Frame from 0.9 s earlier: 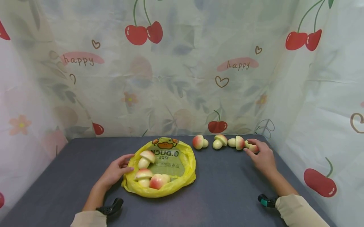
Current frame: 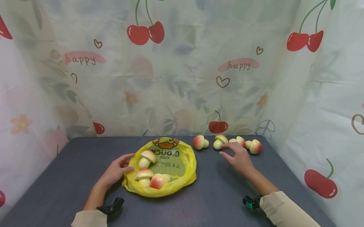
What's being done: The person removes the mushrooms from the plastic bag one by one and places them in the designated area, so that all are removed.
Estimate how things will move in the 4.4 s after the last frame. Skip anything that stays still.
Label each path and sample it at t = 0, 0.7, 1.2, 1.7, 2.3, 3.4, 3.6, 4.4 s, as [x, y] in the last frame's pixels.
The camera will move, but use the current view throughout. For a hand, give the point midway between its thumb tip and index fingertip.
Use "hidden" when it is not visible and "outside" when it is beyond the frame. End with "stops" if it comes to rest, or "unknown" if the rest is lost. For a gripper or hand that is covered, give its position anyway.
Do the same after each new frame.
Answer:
right hand: [219, 149] [203, 156] [191, 159] [179, 160] [168, 162] [158, 174] [159, 176] [160, 179]

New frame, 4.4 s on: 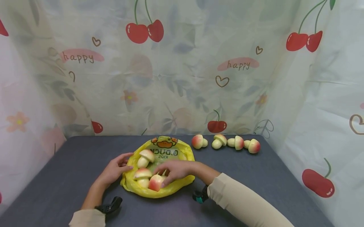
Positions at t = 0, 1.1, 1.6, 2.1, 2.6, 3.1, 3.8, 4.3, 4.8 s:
red-capped toy mushroom: [158, 183] [158, 180] [164, 165] [179, 149] [196, 149] [203, 152] stops
right hand: [158, 178] [159, 176] [165, 162] [180, 146] [197, 147] [202, 150] [202, 150] [203, 149] [204, 138]

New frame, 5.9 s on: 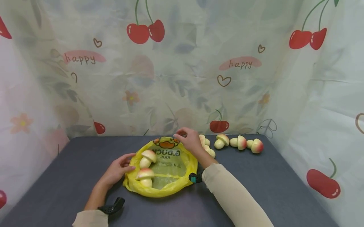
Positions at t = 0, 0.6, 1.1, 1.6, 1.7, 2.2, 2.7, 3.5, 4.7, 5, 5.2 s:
red-capped toy mushroom: [148, 158] [148, 158] [148, 158] [147, 158] [147, 158] [150, 159] [156, 156] [175, 149] [217, 148] [223, 149] [224, 151]
right hand: [175, 134] [164, 140] [155, 147] [149, 151] [148, 152] [150, 153] [155, 150] [174, 143] [216, 142] [221, 142] [222, 144]

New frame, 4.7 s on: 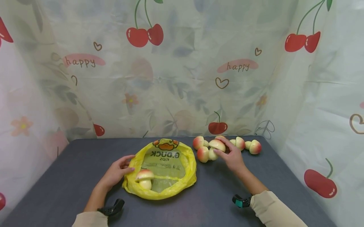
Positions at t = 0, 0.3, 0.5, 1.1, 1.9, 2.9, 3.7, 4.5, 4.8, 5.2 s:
red-capped toy mushroom: [216, 149] [221, 150] [222, 151] [224, 156] [221, 157] stops
right hand: [214, 143] [219, 144] [220, 145] [221, 149] [223, 150] [224, 148] [204, 145] [176, 150] [167, 153] [156, 158]

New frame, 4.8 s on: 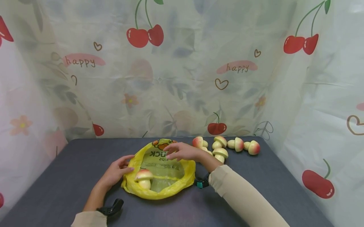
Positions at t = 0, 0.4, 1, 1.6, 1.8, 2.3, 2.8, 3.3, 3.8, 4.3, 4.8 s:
red-capped toy mushroom: [144, 178] [144, 178] [144, 178] [144, 179] [146, 179] [151, 174] [163, 164] [184, 154] [209, 150] [228, 153] [236, 156]
right hand: [166, 153] [155, 158] [143, 169] [140, 175] [142, 173] [148, 166] [161, 157] [182, 148] [206, 145] [225, 149] [233, 150]

